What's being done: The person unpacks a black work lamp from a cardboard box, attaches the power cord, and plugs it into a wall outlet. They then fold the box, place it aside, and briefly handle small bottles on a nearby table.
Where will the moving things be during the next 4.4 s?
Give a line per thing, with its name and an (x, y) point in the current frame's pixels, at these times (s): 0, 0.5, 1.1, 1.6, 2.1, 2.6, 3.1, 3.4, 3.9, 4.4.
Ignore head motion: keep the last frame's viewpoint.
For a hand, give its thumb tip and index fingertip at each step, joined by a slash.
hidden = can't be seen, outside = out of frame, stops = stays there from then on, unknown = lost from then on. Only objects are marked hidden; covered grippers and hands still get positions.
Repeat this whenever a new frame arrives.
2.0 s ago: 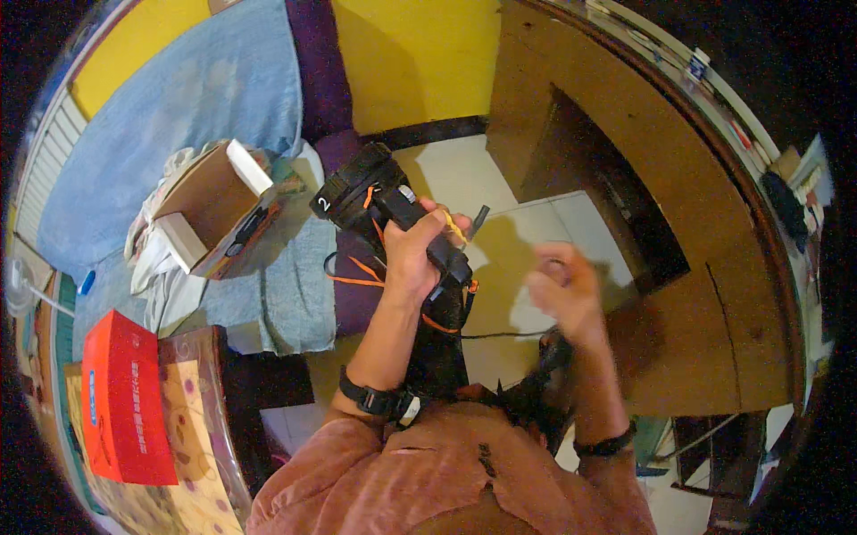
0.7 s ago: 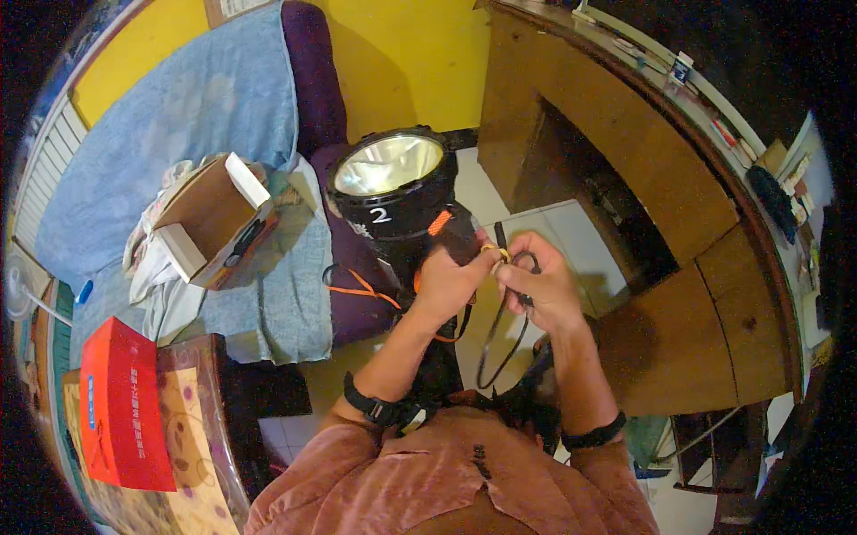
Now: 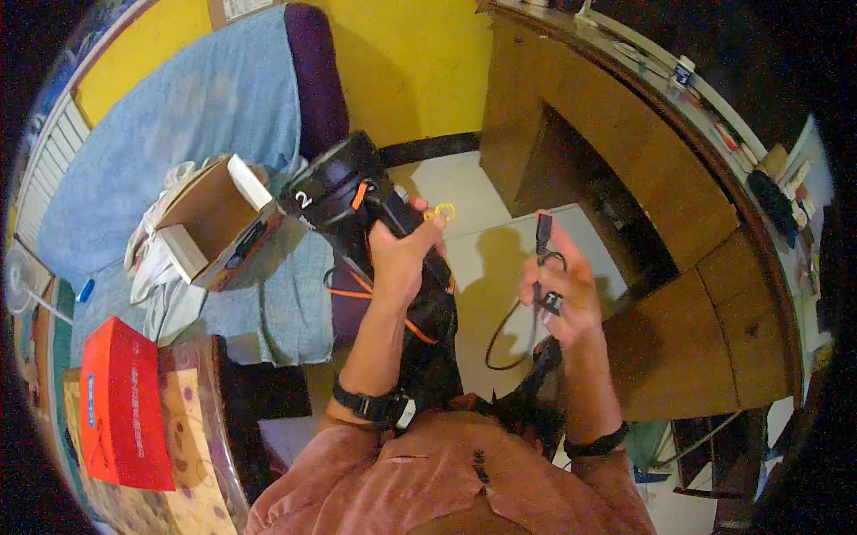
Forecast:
black work lamp with orange strap: (359, 207) (423, 212) (415, 195) (437, 212) (445, 217) (397, 215) (407, 193) (384, 199) (358, 192) (339, 206)
black power cord: (529, 305) (546, 290) (740, 191) (576, 259) (566, 239) (528, 224) (531, 204) (444, 261) (474, 285) (511, 237)
left hand: (440, 219)/(418, 207) (492, 265)/(478, 250) (442, 235)/(455, 220) (473, 244)/(478, 236) (505, 259)/(504, 238) (450, 233)/(447, 209) (440, 219)/(449, 195) (443, 179)/(431, 158) (450, 185)/(426, 159) (395, 199)/(380, 180)
right hand: (540, 269)/(531, 228) (534, 248)/(537, 246) (747, 123)/(752, 119) (610, 165)/(594, 174) (601, 155)/(582, 155) (580, 248)/(576, 228) (634, 216)/(636, 215) (546, 286)/(540, 283) (440, 325)/(441, 327) (608, 292)/(612, 288)

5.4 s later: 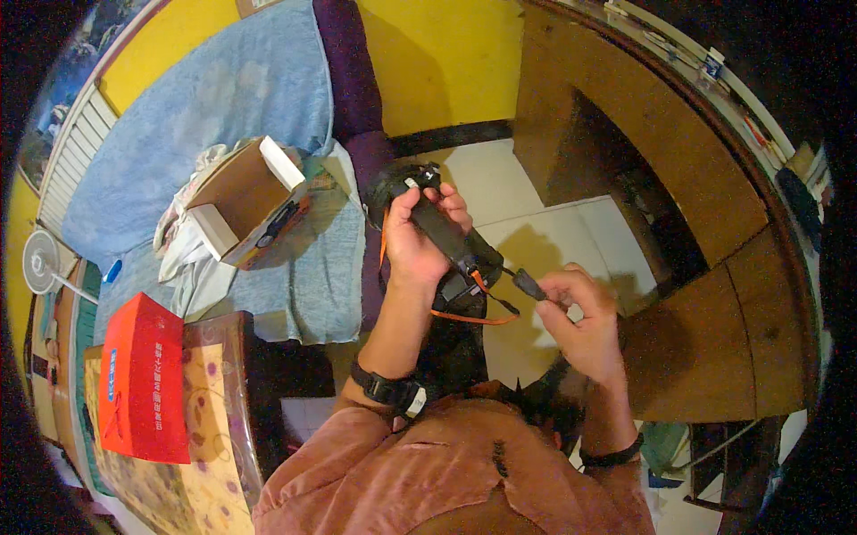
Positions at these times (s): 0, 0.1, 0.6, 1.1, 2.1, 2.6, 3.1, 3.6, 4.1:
black work lamp with orange strap: (428, 217) (422, 220) (439, 216) (457, 231) (426, 184) (427, 186) (438, 191) stops
black power cord: (522, 281) (519, 280) (526, 308) (579, 294) (523, 308) (504, 281) (515, 251) (522, 259) (533, 252)
left hand: (413, 191)/(425, 194) (418, 199)/(428, 200) (478, 283)/(479, 267) (485, 298)/(489, 283) (362, 201)/(375, 220) (357, 203)/(369, 223) (373, 211)/(385, 217) (375, 215)/(388, 219) (377, 215)/(388, 226)
right hand: (548, 307)/(548, 289) (542, 307)/(543, 285) (535, 267)/(542, 248) (586, 237)/(588, 221) (527, 301)/(523, 297) (508, 283)/(505, 272) (514, 237)/(514, 253) (521, 245)/(517, 261) (523, 251)/(530, 249)

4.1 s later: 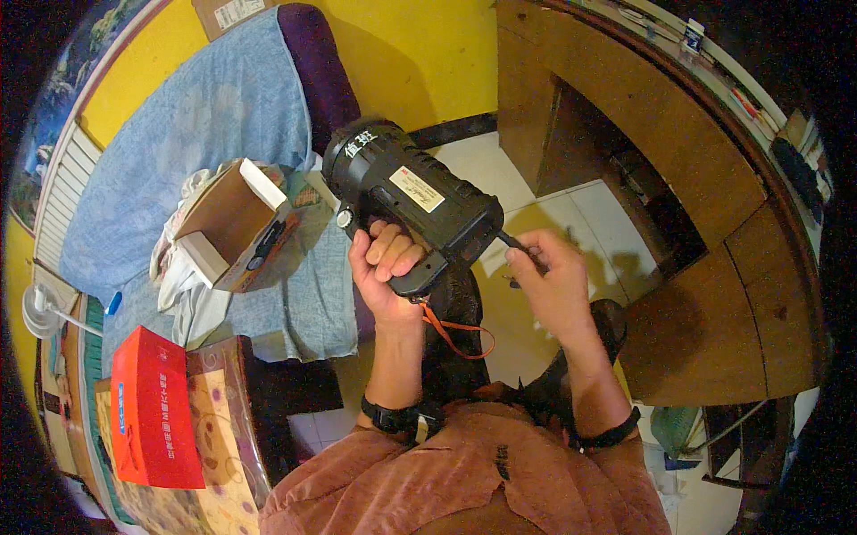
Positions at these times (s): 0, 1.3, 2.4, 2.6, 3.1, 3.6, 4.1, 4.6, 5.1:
black work lamp with orange strap: (412, 201) (416, 211) (403, 258) (402, 257) (402, 301) (398, 304) (394, 296) (394, 297) (402, 311)
black power cord: (520, 254) (598, 253) (534, 270) (516, 264) (517, 267) (507, 270) (505, 247) (502, 253) (495, 302)
left hand: (354, 233)/(366, 243) (373, 245)/(381, 255) (387, 280)/(389, 288) (389, 283)/(393, 286) (376, 348)/(379, 352) (339, 296)/(338, 267) (334, 289)/(344, 269) (335, 287)/(343, 271) (341, 280)/(342, 277)
right hand: (509, 255)/(516, 252) (505, 265)/(519, 258) (468, 276)/(477, 268) (470, 277)/(477, 268) (472, 291)/(474, 281) (475, 294)/(481, 300) (470, 304)/(484, 301) (469, 302)/(481, 299) (503, 318)/(495, 305)

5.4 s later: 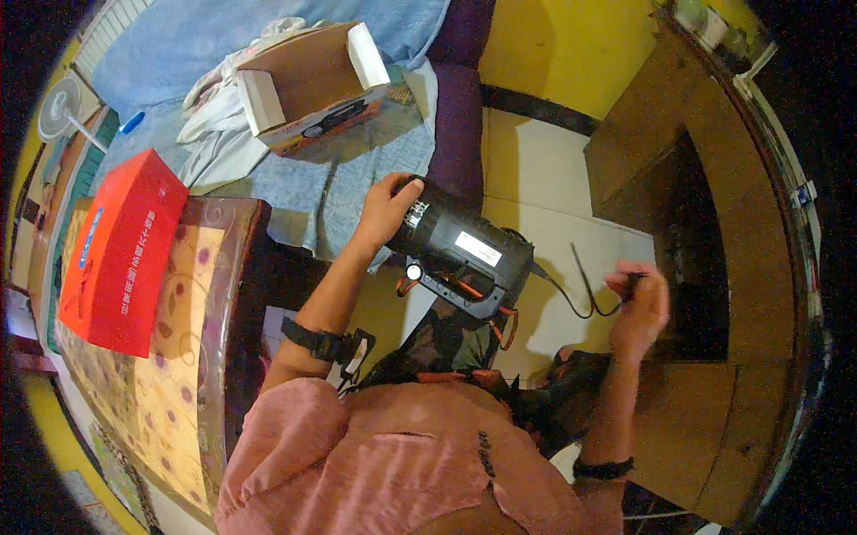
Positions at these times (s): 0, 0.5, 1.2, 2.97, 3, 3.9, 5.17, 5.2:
black work lamp with orange strap: (462, 247) (456, 242) (479, 222) outside outside outside outside outside
black power cord: (589, 305) (562, 282) (550, 316) hidden hidden hidden hidden hidden
left hand: (418, 182)/(414, 180) (367, 204)/(367, 200) (463, 224)/(459, 227) outside outside outside outside outside
right hand: (639, 279)/(632, 264) (506, 285)/(516, 242) (570, 287)/(576, 255) unknown

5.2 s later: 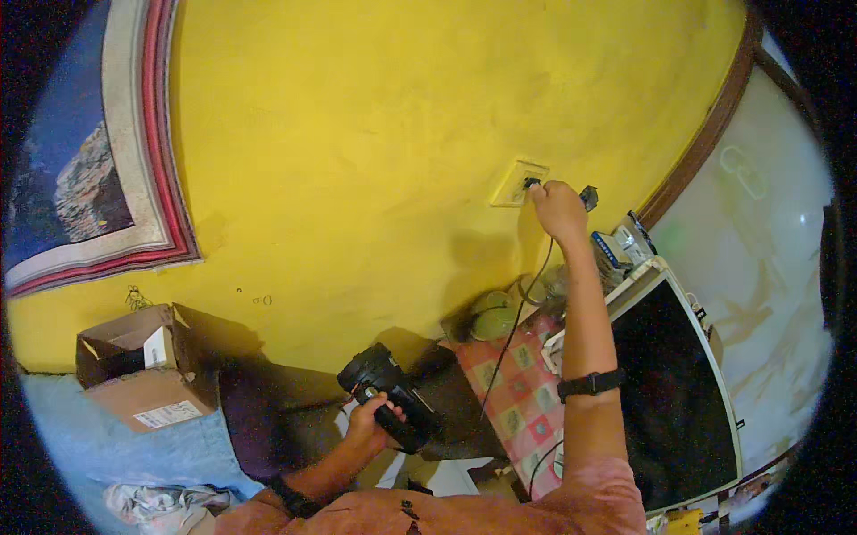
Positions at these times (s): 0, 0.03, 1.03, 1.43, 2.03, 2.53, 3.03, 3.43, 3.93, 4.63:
black work lamp with orange strap: (388, 393) (390, 393) (397, 376) (394, 387) (491, 384) (536, 370) (571, 328) (570, 275) (555, 266) (554, 268)
black power cord: (513, 328) (516, 327) (506, 333) (505, 325) (535, 244) stops
left hand: (382, 394)/(384, 397) (384, 394)/(385, 397) (413, 391)/(405, 384) (403, 396)/(401, 397) (466, 376)/(470, 383) (520, 380)/(525, 378) (559, 377)/(567, 389) (455, 398)/(459, 405) (412, 402)/(420, 409) (399, 410)/(405, 415)
right hand: (533, 187)/(544, 200) (533, 187)/(545, 200) (542, 172)/(554, 181) (539, 179)/(545, 183) (531, 426)/(528, 425) (549, 396)/(546, 388) (591, 334)/(596, 324) (588, 272)/(594, 266) (561, 265)/(567, 258) (553, 274)/(569, 269)

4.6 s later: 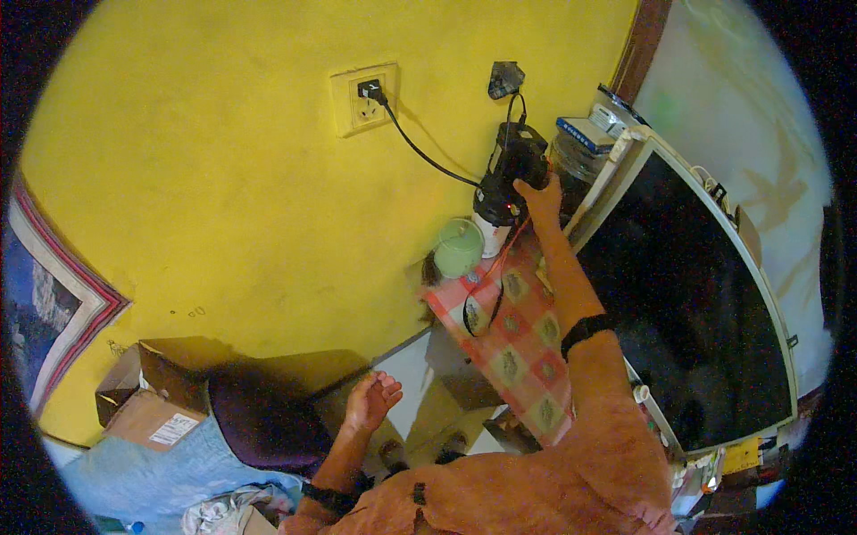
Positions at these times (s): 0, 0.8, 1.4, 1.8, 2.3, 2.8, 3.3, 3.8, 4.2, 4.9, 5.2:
open cardboard box with white flaps: (257, 523) (257, 523) (257, 523) (257, 523) (257, 523) (257, 523) outside outside outside outside outside
left hand: (372, 374)/(380, 378) (357, 390)/(364, 395) (396, 411)/(401, 420) (464, 479)/(468, 480) (409, 514)/(413, 512) outside outside outside outside outside outside
right hand: (516, 181)/(536, 170) (504, 391)/(504, 386) (498, 469)/(503, 459) (571, 483)/(572, 478) (555, 465)/(557, 462) (567, 452)/(575, 450) (575, 441)/(582, 440) outside outside/(491, 530) unknown

